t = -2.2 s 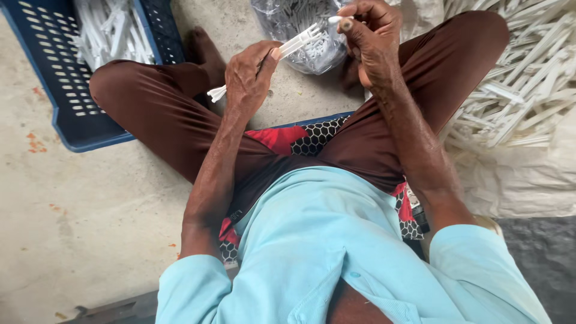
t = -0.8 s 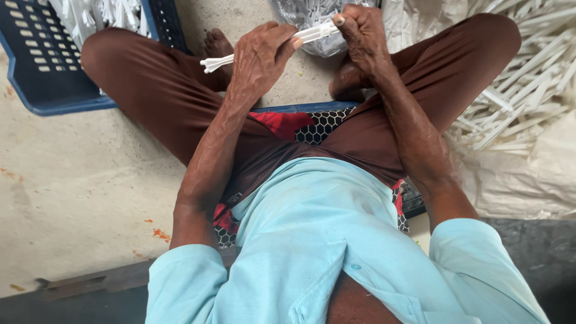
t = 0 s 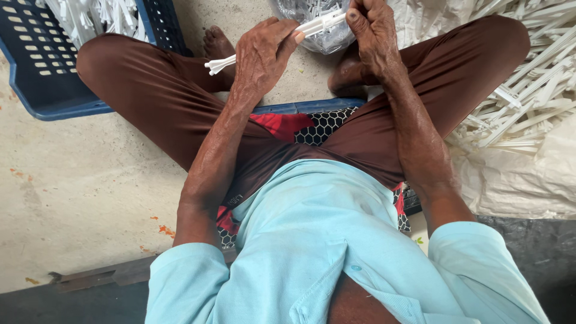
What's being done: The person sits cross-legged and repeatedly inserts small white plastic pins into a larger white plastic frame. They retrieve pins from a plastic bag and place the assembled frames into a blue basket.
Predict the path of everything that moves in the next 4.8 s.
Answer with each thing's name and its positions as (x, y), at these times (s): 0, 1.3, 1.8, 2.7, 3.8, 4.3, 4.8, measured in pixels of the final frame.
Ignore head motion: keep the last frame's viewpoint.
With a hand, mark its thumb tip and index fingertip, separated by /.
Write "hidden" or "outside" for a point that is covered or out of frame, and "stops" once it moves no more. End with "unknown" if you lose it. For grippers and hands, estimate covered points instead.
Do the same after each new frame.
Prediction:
white plastic frame: (277, 41) (283, 68) (287, 80) (286, 75) (281, 66) stops
left hand: (301, 36)/(296, 27) (312, 67)/(305, 58) (313, 76)/(307, 70) (313, 74)/(306, 68) (312, 64)/(303, 57) (313, 68)/(304, 63) (312, 66)/(302, 58)
right hand: (355, 18)/(353, 22) (346, 49)/(352, 58) (352, 63)/(355, 69) (362, 51)/(359, 60) (355, 53)/(355, 56) stops

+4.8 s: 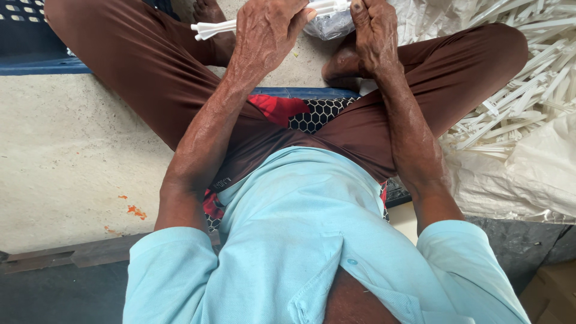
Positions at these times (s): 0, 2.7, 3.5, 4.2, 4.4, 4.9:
white plastic frame: hidden hidden hidden (324, 16) (309, 26) (296, 3)
left hand: (314, 15)/(303, 3) outside outside outside outside outside

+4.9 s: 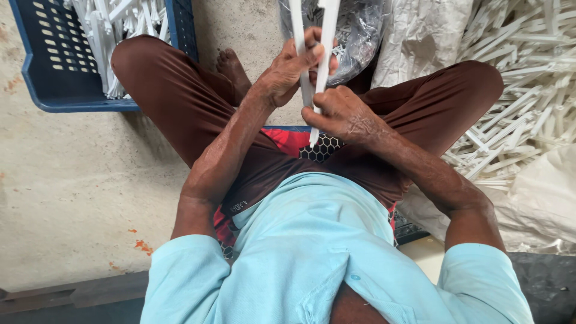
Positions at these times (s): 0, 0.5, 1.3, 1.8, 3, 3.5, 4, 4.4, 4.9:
white plastic frame: (323, 67) (319, 11) (318, 34) (313, 43) (307, 52) stops
white plastic frame: (301, 47) (295, 4) (303, 24) (309, 30) (315, 41) (314, 40) (314, 40) stops
left hand: (320, 48)/(330, 38) (316, 27)/(315, 6) (313, 38)/(315, 29) (318, 40)/(318, 34) (323, 49)/(318, 41) (323, 50)/(316, 44) (323, 50)/(318, 42) (323, 52)/(319, 48) (319, 52)/(315, 50)
right hand: (321, 117)/(312, 112) (384, 27)/(390, 14) (397, 23)/(390, 25) (388, 27)/(393, 25) (375, 33)/(372, 37) (378, 37)/(371, 45) (374, 42)/(369, 50) (369, 46)/(365, 50) (369, 50)/(364, 51)

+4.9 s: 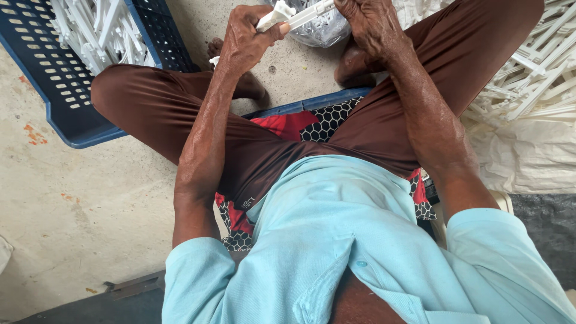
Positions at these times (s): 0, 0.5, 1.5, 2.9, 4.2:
white plastic frame: (274, 17) (272, 18) (272, 25) (266, 26) (260, 23)
left hand: (287, 27)/(284, 25) (285, 26)/(280, 21) (284, 28)/(281, 22) (288, 29)/(283, 22) (288, 24)/(281, 11)
right hand: (342, 6)/(341, 6) (342, 3)/(341, 1) outside/(340, 18) (339, 4)/(342, 4) (339, 2)/(344, 7)

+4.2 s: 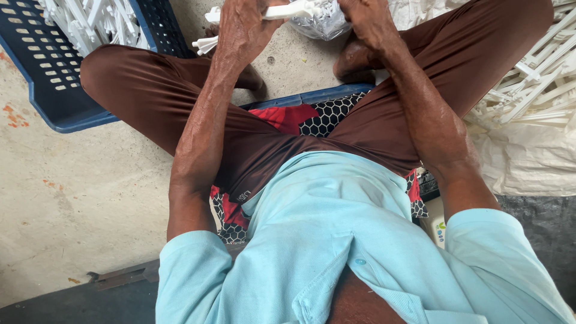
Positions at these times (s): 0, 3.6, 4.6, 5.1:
white plastic frame: (264, 13) (270, 5) (277, 18) (278, 21)
left hand: (292, 15)/(285, 1) outside (294, 10)/(293, 4) (296, 17)/(297, 8)

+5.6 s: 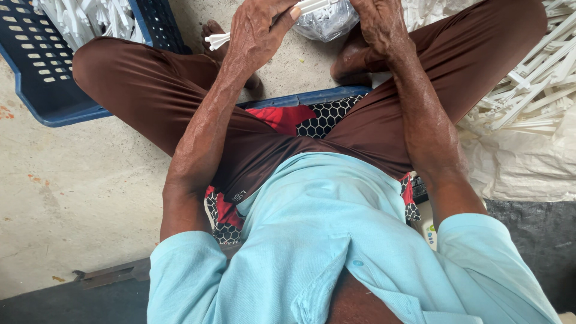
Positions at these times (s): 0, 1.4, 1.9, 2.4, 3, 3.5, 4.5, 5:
right hand: (356, 38)/outside outside/(362, 9) outside/(362, 11) outside/(360, 1) (369, 6)/outside outside outside outside

